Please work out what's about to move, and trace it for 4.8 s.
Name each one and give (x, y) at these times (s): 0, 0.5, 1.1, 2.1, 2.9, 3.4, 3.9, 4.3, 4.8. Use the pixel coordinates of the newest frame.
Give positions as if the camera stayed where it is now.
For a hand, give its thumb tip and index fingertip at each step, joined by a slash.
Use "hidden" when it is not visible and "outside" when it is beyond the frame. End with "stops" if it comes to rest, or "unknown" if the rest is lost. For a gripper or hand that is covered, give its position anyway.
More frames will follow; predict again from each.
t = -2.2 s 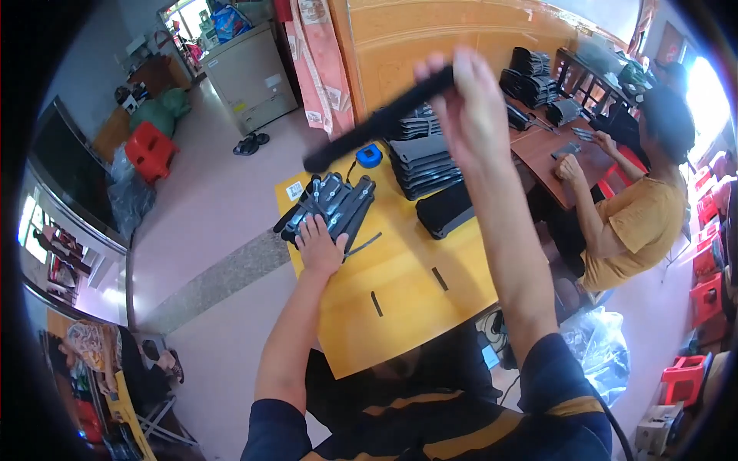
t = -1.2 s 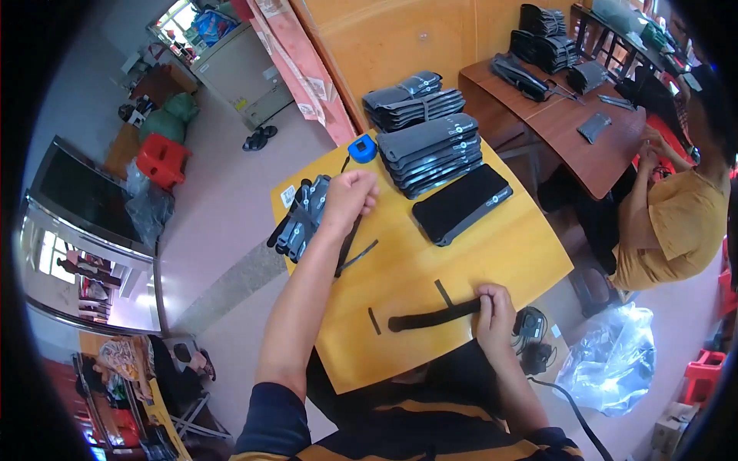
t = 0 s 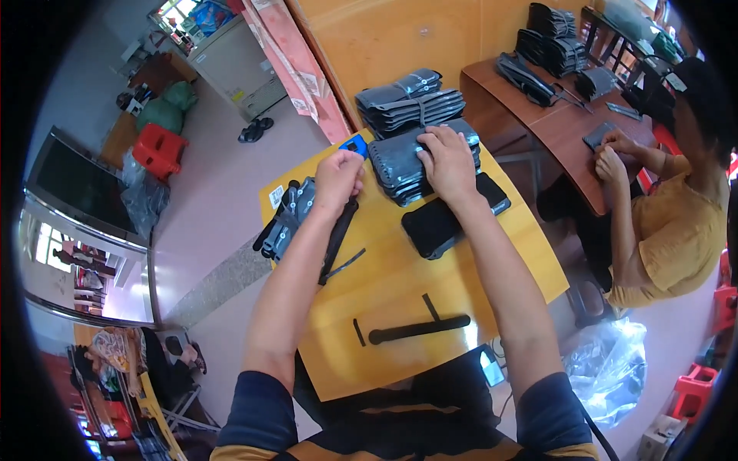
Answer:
gray strap with logo and black backing: (420, 330) (420, 330) (420, 330) (420, 330) (420, 330) (419, 325) (391, 336) (376, 371) (352, 379)
left hand: (363, 157)/(364, 163) (367, 148)/(367, 149) (371, 155)/(369, 152) (369, 153)/(371, 147) (357, 158)/(357, 150) (388, 333)/(385, 309) (381, 349)/(376, 337) (360, 383)/(358, 372) (344, 400)/(341, 387)

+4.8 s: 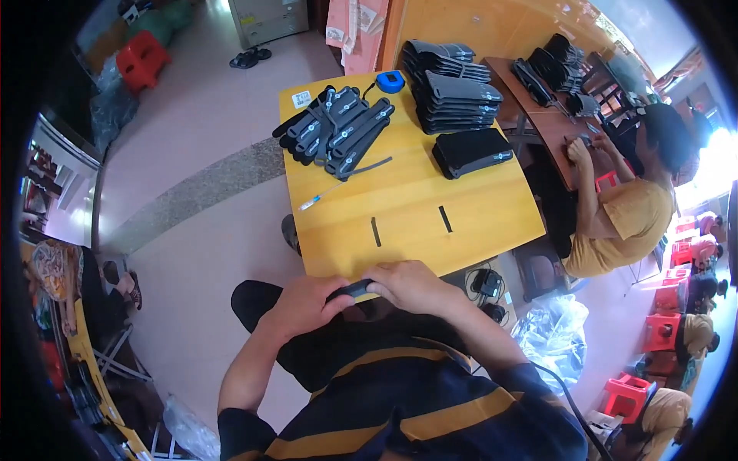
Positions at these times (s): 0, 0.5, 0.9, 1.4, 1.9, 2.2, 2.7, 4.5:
gray strap with logo and black backing: (355, 288) (356, 327) (373, 318) (376, 316) (368, 322) (364, 309) (377, 288) (407, 257)
thin metal pick with blue handle: (315, 201) (315, 201) (315, 201) (315, 201) (315, 201) (315, 201) (315, 201) (362, 272)
left hand: (353, 306)/(347, 294) (347, 342)/(344, 330) (372, 338)/(369, 323) (376, 337)/(381, 316) (355, 338)/(366, 328) (359, 316)/(366, 301) (350, 288)/(352, 288) (357, 280)/(357, 273)
right hand: (370, 295)/(371, 284) (370, 331)/(379, 321) (387, 321)/(398, 307) (392, 319)/(401, 306) (378, 322)/(387, 306) (369, 306)/(379, 292) (390, 280)/(395, 270) (393, 262)/(388, 251)

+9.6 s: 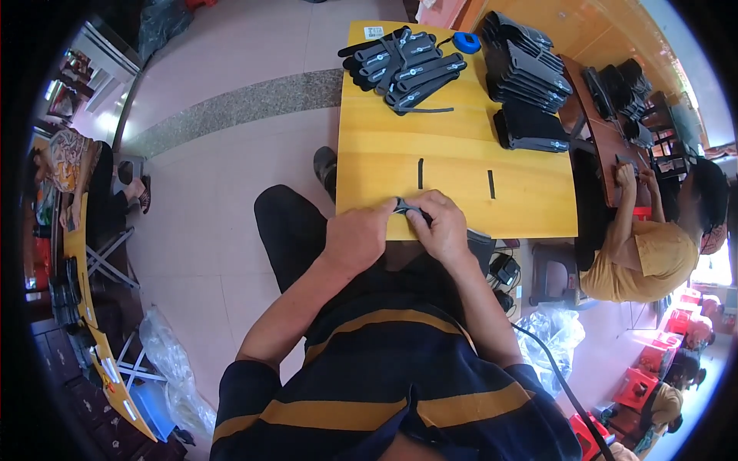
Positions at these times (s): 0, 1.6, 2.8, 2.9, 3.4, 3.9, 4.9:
gray strap with logo and black backing: (429, 217) (439, 235) (400, 220) (402, 220) (409, 220) (325, 197) (268, 207)
thin black hook-and-loop strap: hidden hidden hidden hidden hidden (462, 157) (418, 140)
thin metal pick with blue handle: hidden hidden hidden hidden hidden (233, 219) (209, 245)
left hand: (382, 218)/(392, 202) (377, 230)/(380, 210) (399, 223)/(389, 233) (399, 225)/(387, 233) (403, 222)/(392, 235) (248, 219)/(264, 233) (213, 240)/(230, 251)
right hand: (411, 214)/(409, 206) (398, 215)/(402, 212) (416, 216)/(417, 216) (413, 224)/(419, 222) (426, 203)/(428, 210) (541, 126)/(525, 142) (462, 131)/(466, 138)

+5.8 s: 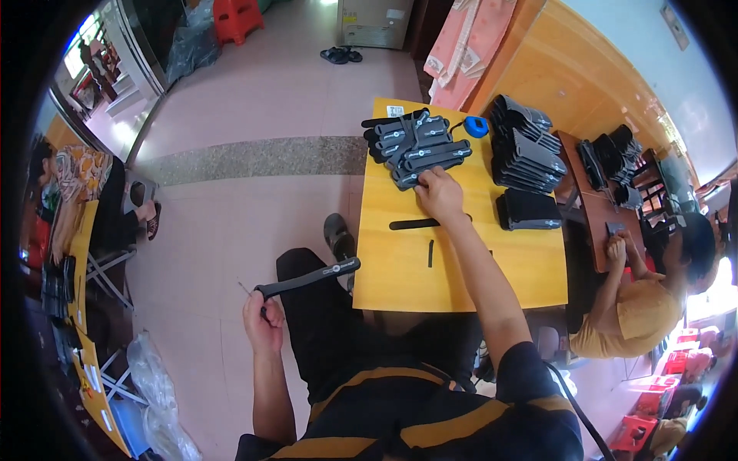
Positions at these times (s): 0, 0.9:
gray strap with logo and black backing: (309, 278) (392, 278)
thin metal pick with blue handle: (244, 289) (365, 261)
left hand: (252, 290)/(266, 304) (369, 272)/(373, 286)
right hand: (418, 189)/(422, 182) (399, 280)/(398, 260)

